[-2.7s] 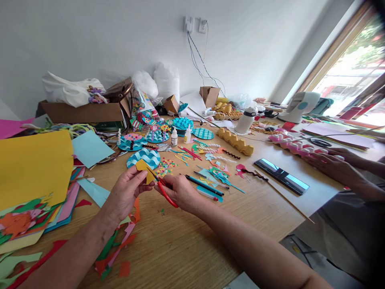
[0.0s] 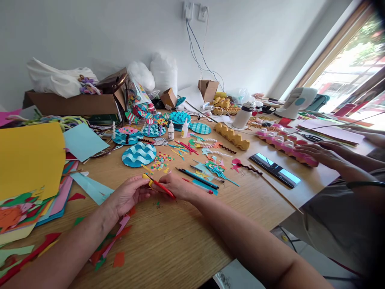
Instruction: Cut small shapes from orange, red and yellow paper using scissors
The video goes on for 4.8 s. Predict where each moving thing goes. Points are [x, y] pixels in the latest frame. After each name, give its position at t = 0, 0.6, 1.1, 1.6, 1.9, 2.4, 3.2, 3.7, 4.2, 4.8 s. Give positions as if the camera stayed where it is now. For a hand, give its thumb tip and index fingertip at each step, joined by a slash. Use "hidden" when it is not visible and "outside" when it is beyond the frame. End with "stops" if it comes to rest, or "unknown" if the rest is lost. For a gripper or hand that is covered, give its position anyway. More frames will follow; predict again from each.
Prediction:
red-handled scissors: [161, 187] [162, 173] [164, 171] [161, 182] [158, 185] stops
small yellow paper piece: [147, 179] [146, 172] [148, 171] [134, 158] [130, 156] [135, 158] [135, 160] [137, 163] stops
left hand: [151, 182]/[152, 180] [155, 173]/[152, 175] [155, 171]/[152, 176] [145, 165]/[139, 165] [141, 162]/[137, 162] [147, 166]/[143, 166] [144, 164]/[141, 164] [147, 167]/[145, 167] [144, 164]/[142, 165] [146, 166]/[147, 164]
right hand: [147, 188]/[161, 195] [146, 186]/[158, 175] [150, 179]/[159, 172] [150, 179]/[162, 183] [148, 184]/[161, 186] stops

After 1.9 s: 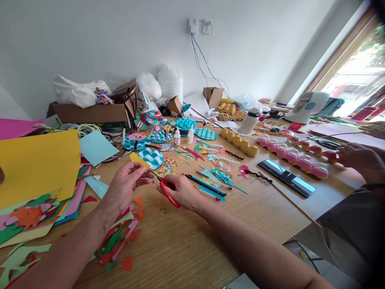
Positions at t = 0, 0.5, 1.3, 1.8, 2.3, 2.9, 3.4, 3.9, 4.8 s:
small yellow paper piece: [140, 161] [145, 164] [144, 165] [146, 168] [146, 168] [148, 170] [148, 171] [150, 173] [152, 175]
left hand: [150, 167]/[146, 167] [155, 171]/[151, 172] [153, 169]/[150, 169] [155, 172]/[153, 172] [153, 170]/[151, 170] [154, 172]/[155, 169] [155, 172]/[155, 172] [156, 175]/[157, 173] [157, 175]/[156, 175]

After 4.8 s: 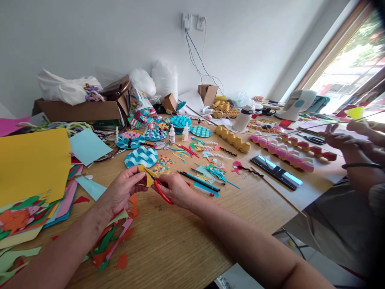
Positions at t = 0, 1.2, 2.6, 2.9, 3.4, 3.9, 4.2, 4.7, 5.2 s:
red-handled scissors: [159, 187] [160, 187] [172, 208] stops
small yellow paper piece: [146, 173] [148, 178] [131, 169] [130, 169] [128, 169] [127, 169] [129, 168] [134, 169] [140, 171]
thin yellow paper cutout: hidden hidden [151, 172] [151, 172] [148, 168] [146, 164] [175, 149] [175, 150] hidden
left hand: [150, 173]/[150, 173] [151, 178]/[154, 175] [136, 171]/[133, 169] [136, 170]/[132, 168] [134, 169]/[130, 167] [134, 169]/[130, 167] [136, 169]/[132, 167] [140, 171]/[137, 169] [140, 171]/[138, 171]
right hand: [153, 185]/[160, 191] [152, 188]/[159, 193] [161, 177]/[160, 178] [160, 176]/[160, 177] [153, 171]/[153, 168] [151, 167]/[151, 169] [177, 148]/[178, 151] [177, 150]/[176, 151] [138, 178]/[143, 182]

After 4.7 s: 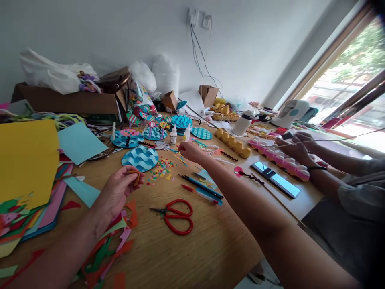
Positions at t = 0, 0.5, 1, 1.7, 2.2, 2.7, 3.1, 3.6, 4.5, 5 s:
red-handled scissors: [175, 215] [175, 215] [175, 215] [171, 211] [180, 167] [165, 163] [164, 168] [179, 205] [168, 203] [167, 201]
small yellow paper piece: [134, 173] [141, 175] [143, 172] [140, 177] [158, 177] [157, 183] [158, 185] [149, 168] [147, 170] [144, 169]
left hand: [142, 175]/[137, 173] [143, 176]/[139, 175] [147, 172]/[146, 177] [147, 177]/[145, 177] [158, 182]/[153, 181] [160, 187]/[157, 180] [164, 194]/[158, 194] [160, 179]/[152, 181] [161, 182]/[155, 179] [159, 180]/[152, 181]
right hand: [179, 152]/[177, 153] [138, 182]/[144, 187] [141, 179]/[147, 189] [173, 216]/[179, 217] [164, 178]/[173, 173] [159, 175]/[164, 169] [158, 175]/[162, 172] [170, 203]/[180, 205] [164, 197]/[168, 199] [165, 196]/[169, 199]

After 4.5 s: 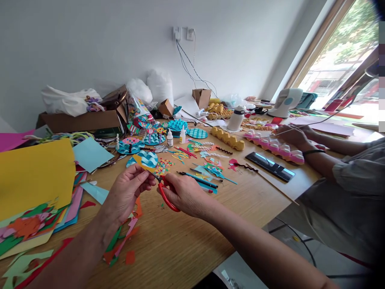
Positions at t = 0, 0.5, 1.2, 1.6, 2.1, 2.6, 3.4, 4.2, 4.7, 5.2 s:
small yellow paper piece: [143, 164] [141, 164] [141, 166] [143, 168] [143, 168] [141, 169] [141, 170] [141, 171] [141, 171] [144, 173]
left hand: [154, 172]/[151, 171] [153, 171]/[149, 173] [152, 174]/[151, 174] [154, 177]/[154, 176] [151, 175]/[148, 177] [149, 175]/[146, 178] [150, 177]/[146, 180] [150, 177]/[145, 179] [149, 178]/[143, 179] [150, 180]/[147, 182]

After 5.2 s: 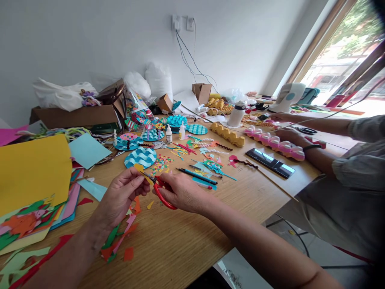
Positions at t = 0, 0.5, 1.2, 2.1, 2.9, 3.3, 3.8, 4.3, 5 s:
red-handled scissors: [160, 191] [160, 190] [159, 191] [159, 192] [167, 202] [170, 204] stops
small yellow paper piece: [141, 169] [140, 169] [138, 170] [143, 176] [137, 172] [149, 180] [153, 185] [176, 166] [181, 147]
left hand: [148, 177]/[144, 179] [144, 174]/[141, 175] [141, 172]/[138, 173] [148, 179]/[143, 179] [135, 170]/[131, 172] [147, 177]/[144, 180] [153, 182]/[151, 186] [148, 178]/[146, 181] [131, 169]/[133, 174]
right hand: [156, 189]/[161, 190] [156, 187]/[161, 189] [155, 188]/[162, 189] [156, 190]/[162, 190] [170, 204]/[171, 201] [156, 191]/[156, 189] [156, 194]/[160, 194] [178, 171]/[176, 175] [185, 150]/[183, 152]

